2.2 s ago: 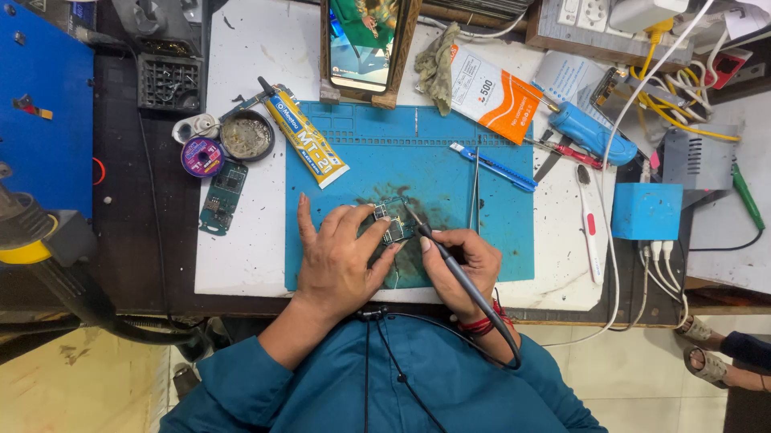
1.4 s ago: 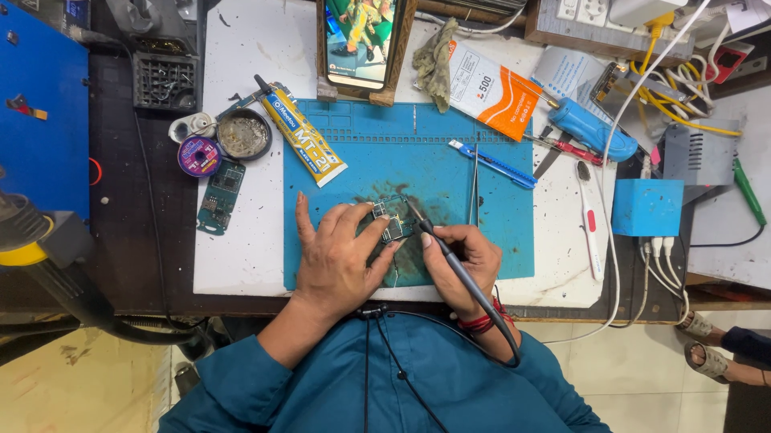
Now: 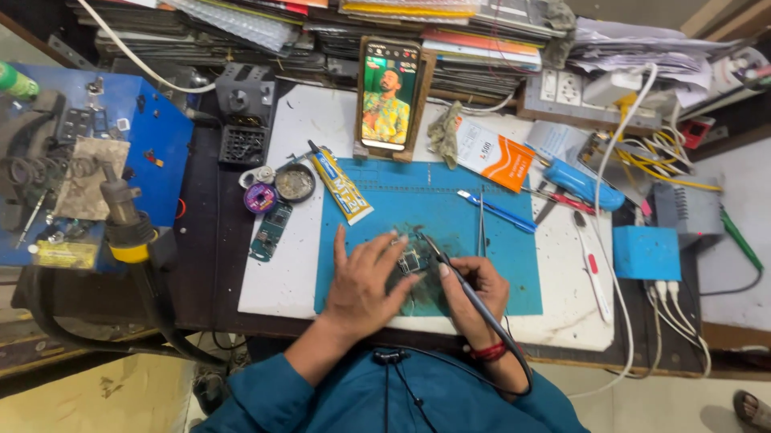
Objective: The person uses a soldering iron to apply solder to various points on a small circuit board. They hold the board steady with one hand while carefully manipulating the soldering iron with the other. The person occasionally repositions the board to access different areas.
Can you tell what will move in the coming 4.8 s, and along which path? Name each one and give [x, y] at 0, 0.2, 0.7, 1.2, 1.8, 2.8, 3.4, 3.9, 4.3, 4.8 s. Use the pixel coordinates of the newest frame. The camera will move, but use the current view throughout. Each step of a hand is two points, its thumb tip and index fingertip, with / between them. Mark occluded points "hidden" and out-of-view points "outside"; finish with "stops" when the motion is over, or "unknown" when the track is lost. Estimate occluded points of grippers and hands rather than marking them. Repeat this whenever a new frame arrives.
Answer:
grey soldering iron: [469, 290] [477, 292] [486, 284] [477, 289] [471, 288] [469, 289] [485, 292] stops
small circuit board with metal shield frames: [410, 257] [422, 261] [422, 261] [418, 238] [409, 226] [404, 232] [416, 237] [405, 228] stops
left hand: [417, 277]/[407, 237] [348, 288]/[369, 248] outside [421, 267]/[411, 240] [412, 254]/[410, 239] [409, 257]/[407, 243] [396, 252]/[412, 221] [405, 259]/[400, 243] [423, 427]/[427, 404] [425, 425]/[423, 407]
right hand: [445, 269]/[452, 262] [454, 270]/[460, 265] [459, 253]/[466, 246] [447, 264]/[453, 257] [445, 262]/[453, 260] [443, 264]/[448, 261] [459, 269]/[465, 257] stops

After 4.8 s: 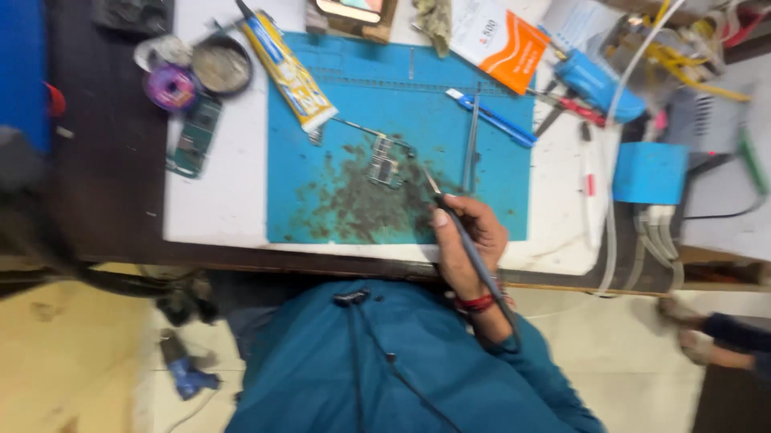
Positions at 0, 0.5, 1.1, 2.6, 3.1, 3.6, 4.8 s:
grey soldering iron: [466, 241] [535, 269] [449, 245] stops
left hand: [387, 390]/[386, 371] [361, 391]/[356, 371] [385, 221]/[384, 209] [388, 218]/[384, 179] stops
right hand: [444, 214]/[450, 197] [495, 232]/[502, 216] [422, 218]/[430, 208] [417, 216]/[424, 211] [415, 214]/[423, 209] [417, 210]/[424, 205] [420, 216]/[427, 209]

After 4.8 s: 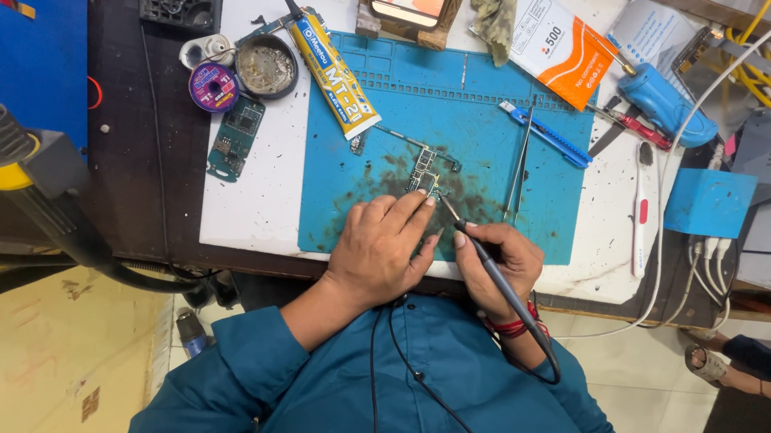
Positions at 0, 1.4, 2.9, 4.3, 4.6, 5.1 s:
small circuit board with metal shield frames: [423, 171] [427, 186] stops
left hand: [432, 240]/[430, 199] [427, 214]/[423, 193] stops

